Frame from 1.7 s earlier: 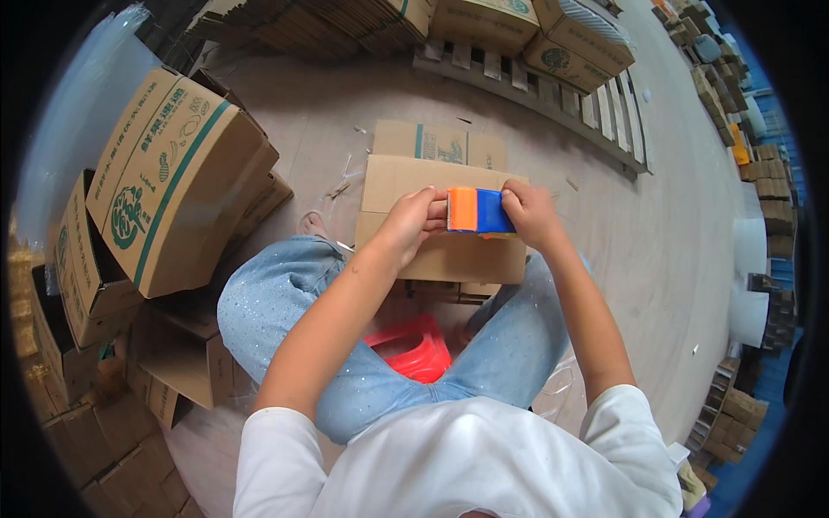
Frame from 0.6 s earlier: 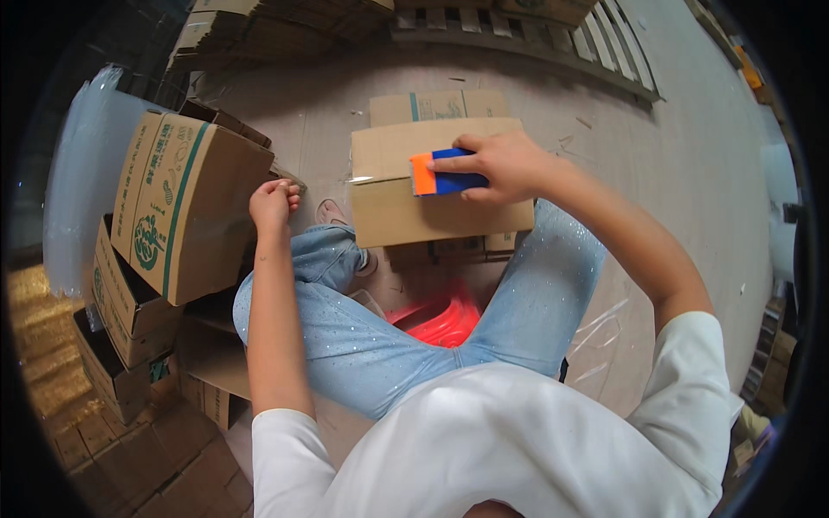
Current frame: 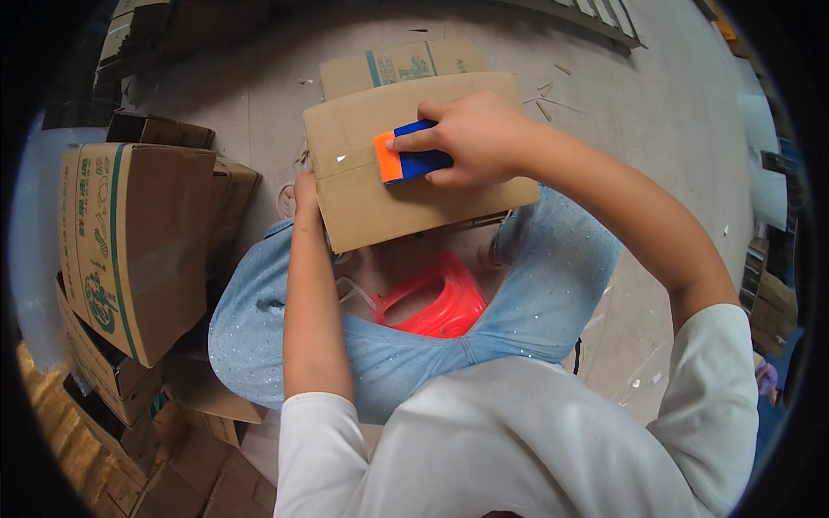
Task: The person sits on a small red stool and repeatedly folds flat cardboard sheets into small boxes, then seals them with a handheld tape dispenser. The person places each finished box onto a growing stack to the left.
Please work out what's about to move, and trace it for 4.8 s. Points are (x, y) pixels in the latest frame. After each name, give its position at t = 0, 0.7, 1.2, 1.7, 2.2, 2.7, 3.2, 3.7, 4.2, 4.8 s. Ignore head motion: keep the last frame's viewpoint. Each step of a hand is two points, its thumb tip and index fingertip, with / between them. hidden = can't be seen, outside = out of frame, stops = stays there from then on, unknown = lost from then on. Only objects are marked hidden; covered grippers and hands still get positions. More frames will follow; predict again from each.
blue and orange tape dispenser: (412, 152) (407, 158) (542, 123) (603, 128) (547, 115) (541, 96) (553, 213) (483, 227) (548, 135) (489, 115)
cardboard box with green print: (417, 168) (425, 165) (438, 150) (435, 145) (441, 139) (410, 146) (424, 160) (427, 155) (427, 155) (418, 164)
left hand: (315, 170)/(322, 176) (359, 119)/(362, 93) (398, 125)/(383, 86) (399, 125)/(384, 86) (392, 125)/(377, 90) (356, 204)/(351, 196) (406, 186)/(392, 162) (405, 196)/(425, 195) (287, 179)/(298, 184) (336, 168)/(364, 173)
right hand: (432, 174)/(396, 149) (430, 165)/(400, 149) (576, 152)/(530, 120) (620, 146)/(584, 125) (516, 117)/(503, 107) (525, 111)/(515, 95) (554, 235)/(531, 192) (520, 248)/(471, 224) (576, 154)/(537, 139) (487, 140)/(482, 127)

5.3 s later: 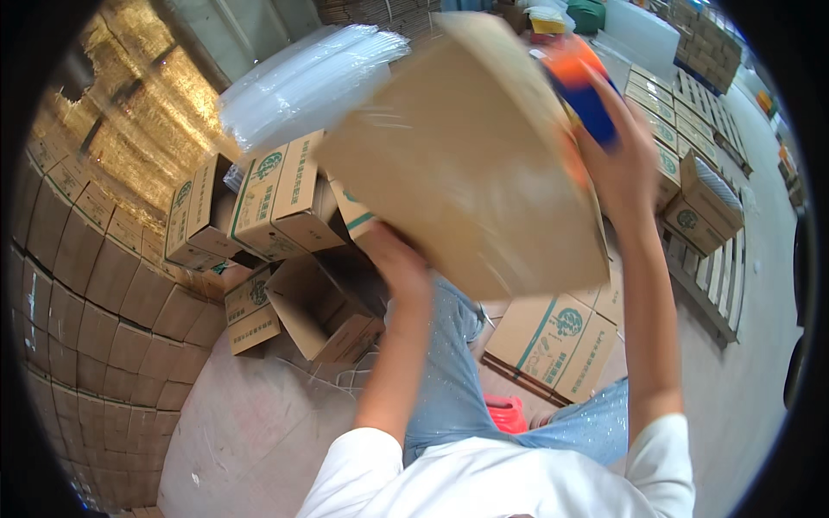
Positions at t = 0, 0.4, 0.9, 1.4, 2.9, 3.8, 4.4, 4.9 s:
blue and orange tape dispenser: (580, 96) (632, 241) (675, 354) (607, 380) (600, 368) stops
cardboard box with green print: (473, 168) (321, 143) stops
cardboard box with green print: (560, 330) (560, 330) (560, 330) (550, 325) (569, 311) (561, 305) (569, 307) (566, 316)
left hand: (367, 230)/(385, 208) (324, 222)/(281, 224) (406, 209)/(400, 198) (488, 332)/(482, 327) (512, 345)/(508, 331) (535, 304)/(526, 287) (563, 317)/(550, 301) (548, 287)/(549, 266)
right hand: (577, 136)/(594, 92) (600, 257)/(620, 212) (663, 364)/(684, 349) (602, 373)/(620, 377) (611, 282)/(603, 286) (572, 351)/(595, 335) (604, 323)/(610, 329) (591, 312)/(599, 295)

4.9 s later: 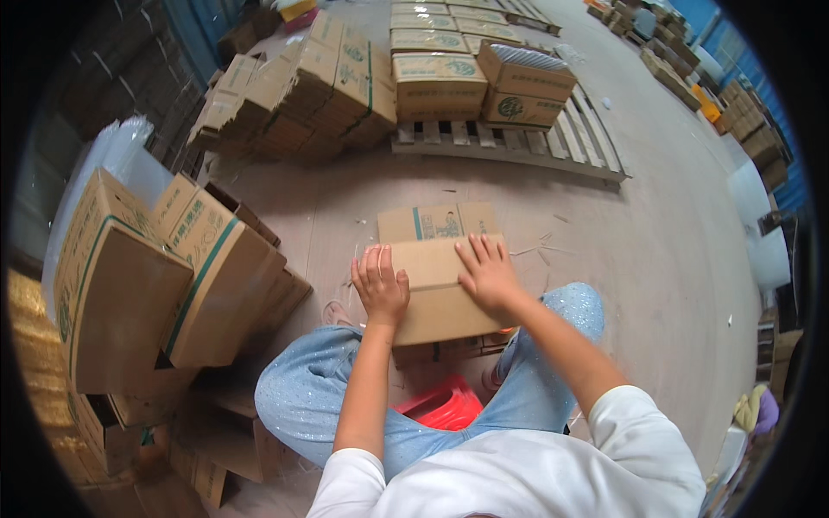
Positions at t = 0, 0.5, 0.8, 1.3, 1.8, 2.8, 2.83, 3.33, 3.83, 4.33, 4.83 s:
blue and orange tape dispenser: (509, 326) (509, 326) (509, 326) (509, 326) (506, 300) (474, 267) (472, 266) (452, 271) (449, 275) (452, 276) (435, 273)
cardboard box with green print: (440, 287) (447, 288) (451, 281) (458, 274) (465, 274) (447, 293) stops
left hand: (403, 272)/(390, 251) (382, 266)/(386, 247) (388, 265)/(391, 245) (426, 252)/(429, 234) (415, 260)/(422, 237) (430, 251)/(436, 251) (430, 252)/(440, 255) (418, 259)/(432, 261) (418, 265)/(426, 265) (298, 277)/(309, 281) (368, 295)/(364, 302)
right hand: (466, 262)/(464, 239) (481, 276)/(494, 245) (444, 340)/(444, 285) (442, 330)/(444, 283) (487, 309)/(496, 314) (491, 249)/(500, 258) (491, 250)/(499, 258) (466, 268)/(452, 242) (465, 294)/(437, 267) (461, 297)/(439, 278) (455, 300)/(434, 282)

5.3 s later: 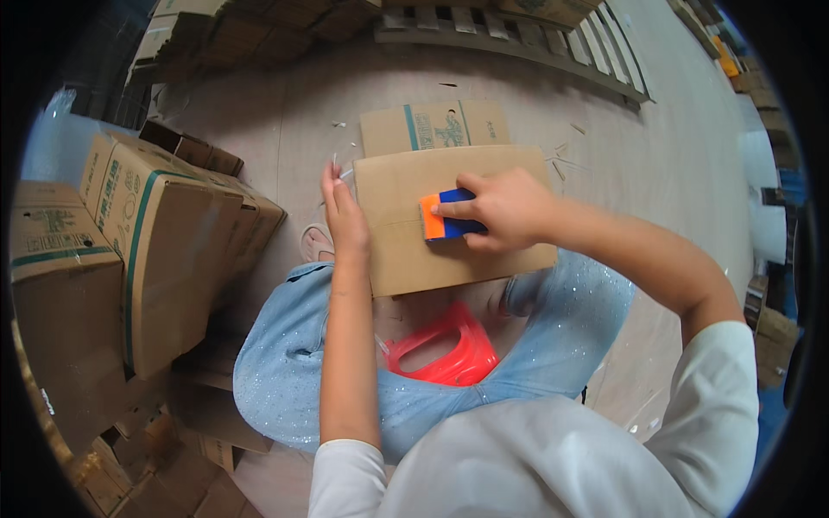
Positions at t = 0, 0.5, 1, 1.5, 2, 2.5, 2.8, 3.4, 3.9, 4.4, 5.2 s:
blue and orange tape dispenser: (451, 215) (504, 204) (510, 207) (518, 135) (530, 240) (455, 281) (504, 245) (502, 187) (514, 132) (586, 176) (593, 213)
cardboard box with green print: (453, 223) (474, 214) (482, 198) (457, 220) (434, 232) (448, 237) (448, 237) (408, 234) (421, 182) (476, 310) (454, 234)
left hand: (349, 190)/(359, 171) (427, 188)/(414, 152) (416, 190)/(404, 152) (409, 293)/(400, 309) (380, 247)/(365, 230) (401, 272)/(413, 261) (342, 259)/(353, 263) (348, 242)/(351, 246) (323, 225)/(344, 208) (294, 312)/(336, 269) (412, 285)/(409, 282)
right hand: (474, 237)/(445, 211) (529, 225)/(505, 207) (530, 212)/(520, 204) (518, 146)/(507, 130) (542, 264)/(522, 230) (497, 303)/(454, 292) (542, 264)/(502, 244) (485, 212)/(476, 206) (504, 160)/(521, 126) (560, 207)/(609, 165) (603, 211)/(610, 183)

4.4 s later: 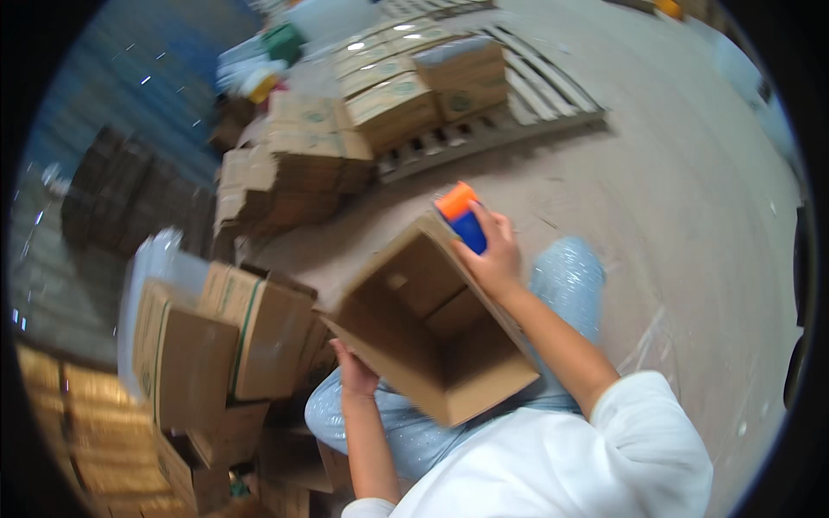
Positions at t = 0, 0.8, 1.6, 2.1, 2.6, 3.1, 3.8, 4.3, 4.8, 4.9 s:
blue and orange tape dispenser: (464, 220) (527, 259) (520, 221) (516, 248) (511, 275) (514, 276) (524, 278) (530, 274) (520, 229) (509, 235)
cardboard box with green print: (430, 324) (453, 301) outside (328, 517) (315, 505) stops
cardboard box with green print: (473, 240) (473, 240) (473, 240) (473, 240) (473, 240) (473, 240) (473, 284) (487, 269) (436, 278) (416, 289)
left hand: (334, 342)/(361, 323) (431, 342)/(433, 343) outside outside outside (462, 286)/(461, 282) (452, 337)/(433, 353) (475, 315)/(477, 319) (404, 266)/(405, 260) (395, 278)/(393, 269)
right hand: (460, 246)/(473, 206) (536, 236)/(539, 213) (524, 192)/(526, 174) (531, 230)/(540, 206) (518, 275)/(525, 241) (527, 289)/(526, 252) (519, 292)/(519, 252) (524, 289)/(527, 251) (527, 236)/(537, 213) (517, 242)/(523, 224)

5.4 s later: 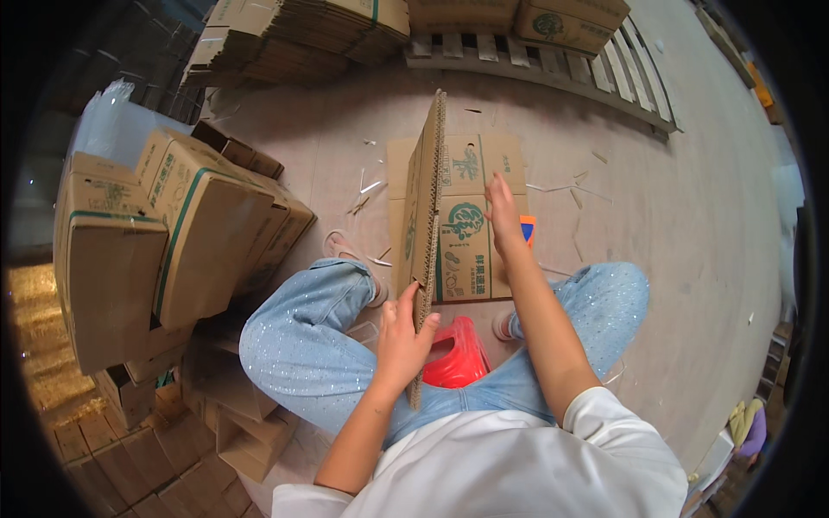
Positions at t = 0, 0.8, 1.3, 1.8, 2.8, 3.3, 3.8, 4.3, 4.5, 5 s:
cardboard box with green print: (425, 240) (431, 227) (432, 233) (443, 221) (447, 243) (442, 231) (447, 236) (446, 234) (451, 235) (444, 246)
left hand: (438, 317)/(413, 287) (392, 314)/(389, 298) (357, 312)/(350, 313) (392, 261)/(367, 243) (390, 222)/(365, 204) (368, 214)/(368, 200) (365, 213)/(360, 198) (430, 200)/(429, 174) (428, 202)/(427, 176) (422, 210)/(425, 183)
right hand: (492, 182)/(497, 173) (467, 145)/(473, 143) (521, 215)/(528, 204) (504, 241)/(527, 216) (484, 189)/(492, 173) (496, 223)/(523, 196) (449, 275)/(454, 227) (439, 302)/(442, 241) (433, 296)/(442, 239) (502, 238)/(512, 248)

